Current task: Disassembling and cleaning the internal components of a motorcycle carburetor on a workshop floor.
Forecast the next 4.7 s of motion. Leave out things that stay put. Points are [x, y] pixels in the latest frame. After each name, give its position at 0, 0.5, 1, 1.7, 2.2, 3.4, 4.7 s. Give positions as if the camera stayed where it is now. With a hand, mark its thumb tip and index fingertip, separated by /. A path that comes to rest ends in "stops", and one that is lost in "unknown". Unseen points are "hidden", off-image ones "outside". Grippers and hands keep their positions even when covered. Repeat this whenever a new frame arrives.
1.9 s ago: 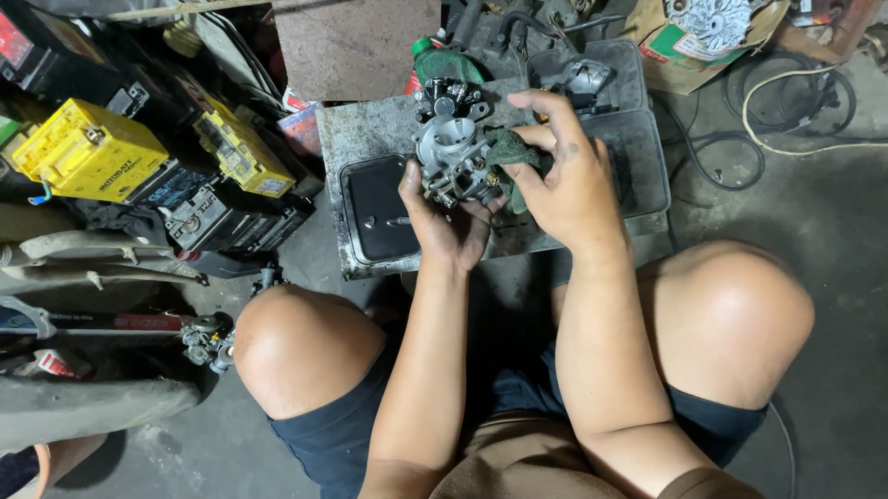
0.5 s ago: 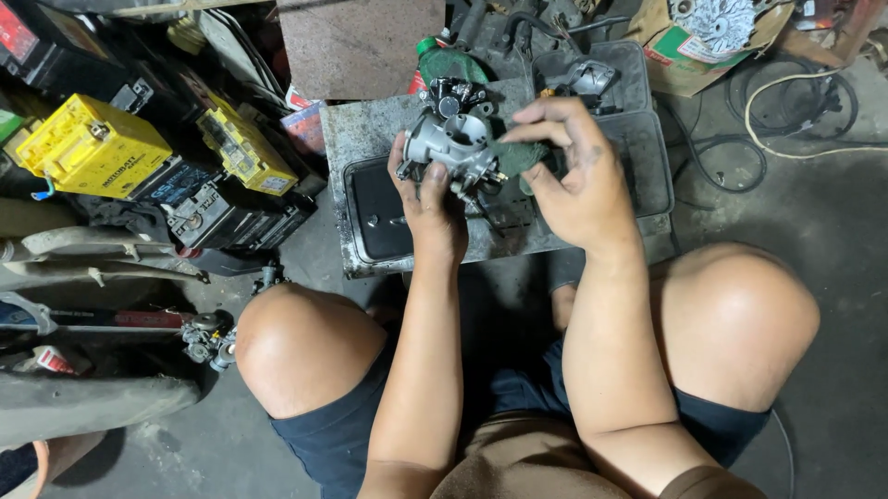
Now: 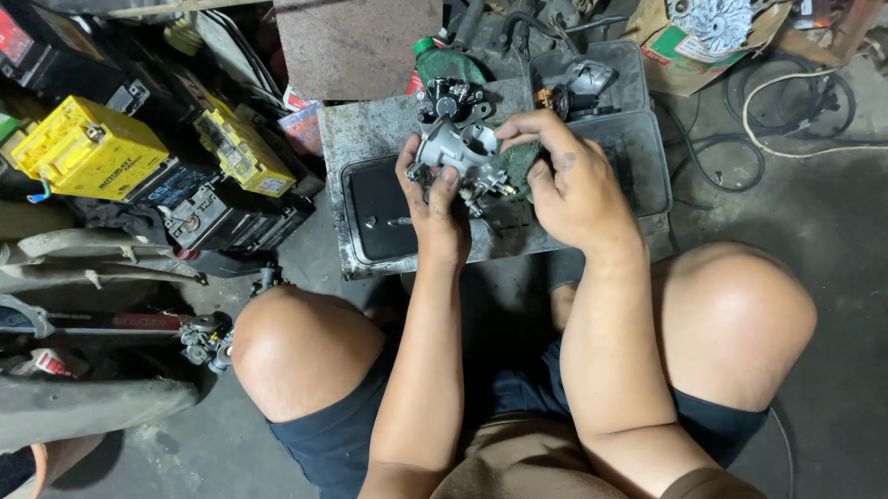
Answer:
silver carburetor body: [458, 161] [450, 160] [457, 162] [452, 169] [438, 165] [463, 138] [448, 167]
dark green cloth: [518, 164] [506, 169] [520, 164] [515, 157] [497, 158] [506, 149] [502, 168]
left hand: [453, 168]/[415, 139] [441, 166]/[410, 140] [434, 184]/[419, 140] [412, 187]/[434, 159] [389, 185]/[430, 164] [410, 138]/[474, 157] [391, 163]/[435, 141]
right hand: [535, 163]/[500, 135] [516, 169]/[481, 146] [531, 148]/[505, 133] [528, 152]/[503, 129] [491, 182]/[484, 145] [516, 150]/[485, 140] [485, 183]/[491, 144]

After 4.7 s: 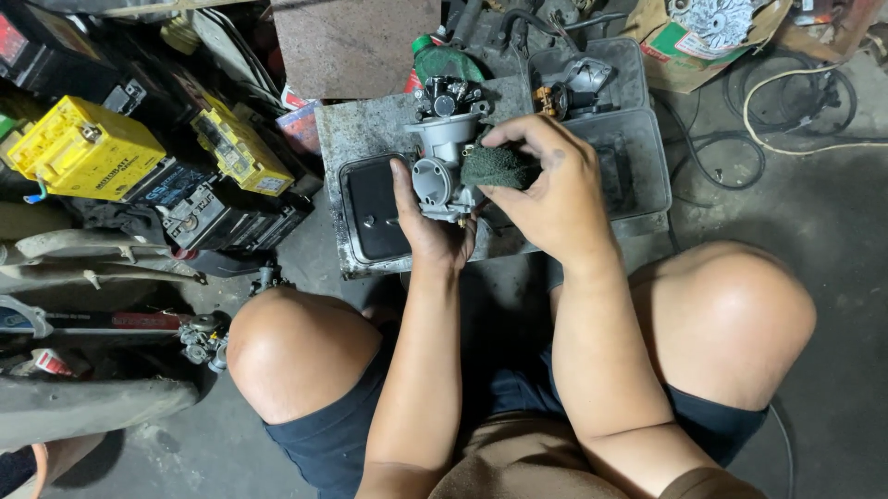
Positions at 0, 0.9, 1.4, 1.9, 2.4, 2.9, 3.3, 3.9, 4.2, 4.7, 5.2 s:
silver carburetor body: [445, 166] [464, 161] [453, 159] [456, 159] [456, 161] [462, 163] [472, 166] [468, 164] [475, 163] [475, 167] [473, 175]
dark green cloth: [498, 168] [510, 149] [499, 154] [503, 154] [502, 152] [503, 155] [511, 149] [515, 155] [515, 144] stops
left hand: [388, 163]/[433, 141] [421, 160]/[438, 141] [421, 160]/[420, 148] [427, 158]/[417, 150] [426, 158]/[416, 151] [423, 161]/[409, 148] [439, 158]/[431, 141] [492, 169]/[445, 136] [474, 163]/[434, 140] [431, 160]/[445, 141] [416, 173]/[454, 134]
right hand: [482, 183]/[487, 143] [497, 148]/[518, 134] [487, 164]/[507, 131] [503, 175]/[502, 130] [501, 174]/[502, 132] [504, 165]/[498, 138] [498, 151]/[516, 129] [519, 170]/[523, 129] [521, 152]/[527, 121] [516, 143]/[532, 113] [521, 133]/[526, 110]

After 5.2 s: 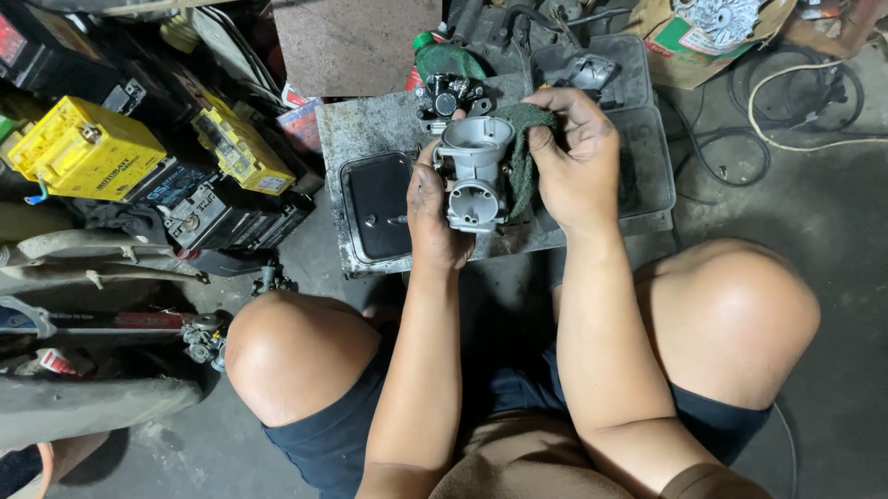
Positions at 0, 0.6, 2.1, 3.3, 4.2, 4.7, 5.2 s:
silver carburetor body: [475, 172] [464, 184] [495, 204] [465, 201] [498, 247] [502, 251] [506, 254]
dark green cloth: [523, 143] [523, 155] [542, 170] [542, 180] [530, 190] stops
left hand: [417, 170]/[455, 131] [400, 174]/[446, 122] [477, 193]/[482, 155] [403, 185]/[462, 156] [478, 200]/[503, 192] [494, 213]/[516, 195] [505, 220]/[519, 198]
right hand: [522, 129]/[527, 105] [534, 121]/[522, 112] [538, 179]/[522, 136] [553, 149]/[554, 125] [518, 209]/[512, 150] [516, 197]/[508, 152] [510, 202]/[504, 161]

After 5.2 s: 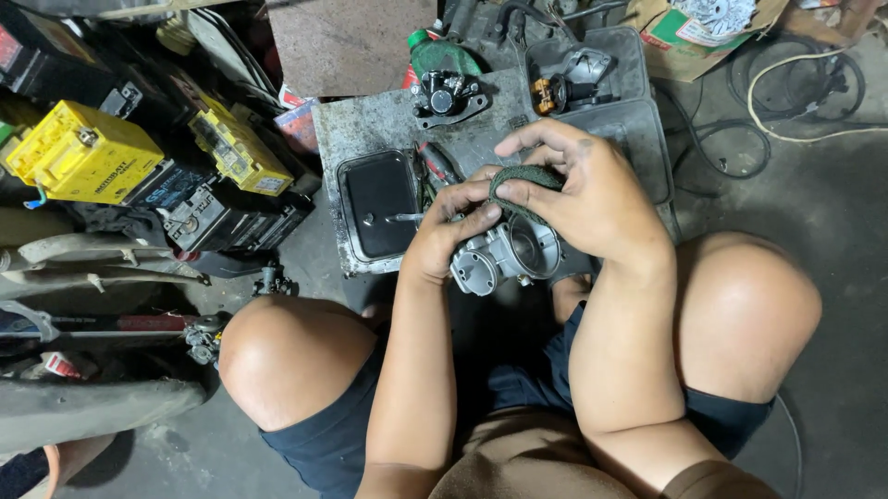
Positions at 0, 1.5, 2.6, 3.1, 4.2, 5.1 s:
silver carburetor body: [504, 251] [500, 244] [506, 233] [501, 223] [489, 197] [441, 169]
dark green cloth: [526, 182] [531, 182] [533, 170] [518, 167] [530, 150] [506, 174]
left hand: [502, 217]/[516, 194] [485, 212]/[501, 189] [505, 201]/[507, 193] [496, 191]/[500, 177] [454, 170]/[467, 155] [394, 162]/[412, 140]
right hand: [507, 199]/[501, 157] [526, 202]/[510, 163] [530, 173]/[513, 150] [536, 175]/[515, 155] [540, 136]/[523, 142] [521, 150]/[524, 131]

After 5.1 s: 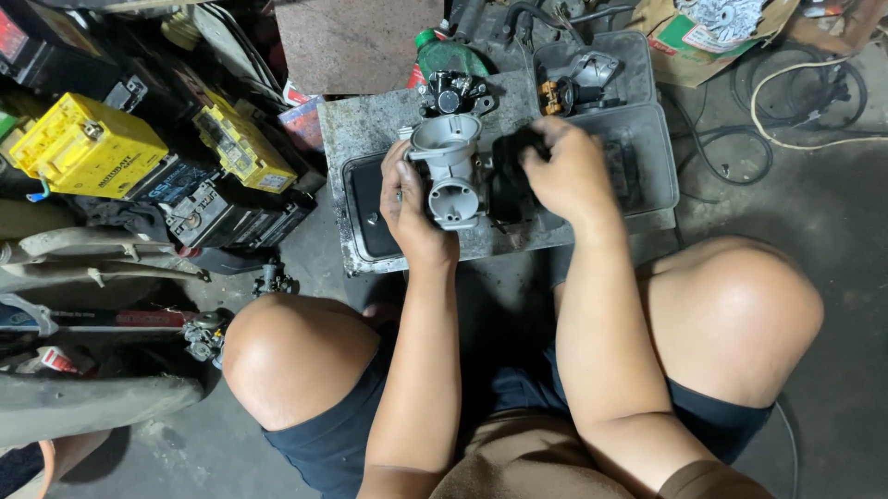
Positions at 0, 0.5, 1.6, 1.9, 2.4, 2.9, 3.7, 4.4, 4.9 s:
silver carburetor body: [448, 169] [436, 185] [457, 167] [463, 169] [467, 162] [484, 161] [478, 158] [481, 161] [496, 164]
left hand: [402, 161]/[420, 139] [388, 178]/[415, 163] [413, 161]/[433, 142] [420, 162]/[436, 147] [443, 156]/[427, 135] [416, 176]/[415, 142] [415, 185]/[421, 175] [430, 189]/[427, 191] [423, 182]/[415, 178]
right hand: [527, 152]/[530, 134] [520, 144]/[525, 144] [481, 144]/[483, 109] [469, 142]/[478, 111] [493, 118]/[473, 98] [533, 100]/[483, 92] [530, 101]/[480, 87] [517, 134]/[484, 81] [546, 113]/[488, 91]

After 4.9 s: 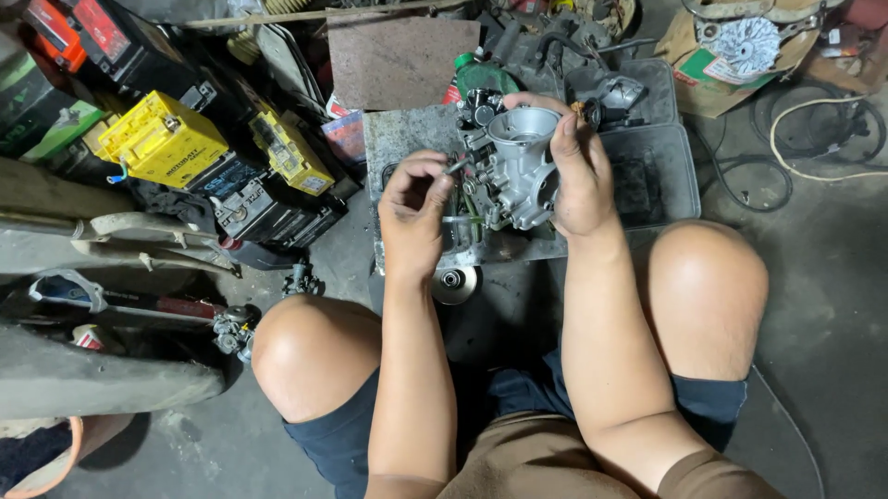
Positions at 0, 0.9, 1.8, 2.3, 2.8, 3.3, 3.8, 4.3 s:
silver carburetor body: [519, 164] [525, 170] [486, 170] [473, 185] [485, 190] [491, 195] [472, 183] [430, 180]
dark green cloth: hidden hidden hidden hidden hidden hidden [559, 199] [518, 193]
left hand: [450, 182]/[443, 177] [446, 166]/[447, 164] [426, 165]/[476, 159] [426, 176]/[481, 160] [434, 178]/[486, 165] [444, 174]/[500, 163] [443, 173]/[504, 163] [403, 180]/[456, 148]
right hand: [566, 119]/[515, 100] [560, 135]/[527, 117] [497, 185]/[496, 126] [484, 213]/[486, 143] [507, 224]/[497, 147] [517, 240]/[510, 151] [564, 142]/[557, 147] [518, 221]/[515, 199]

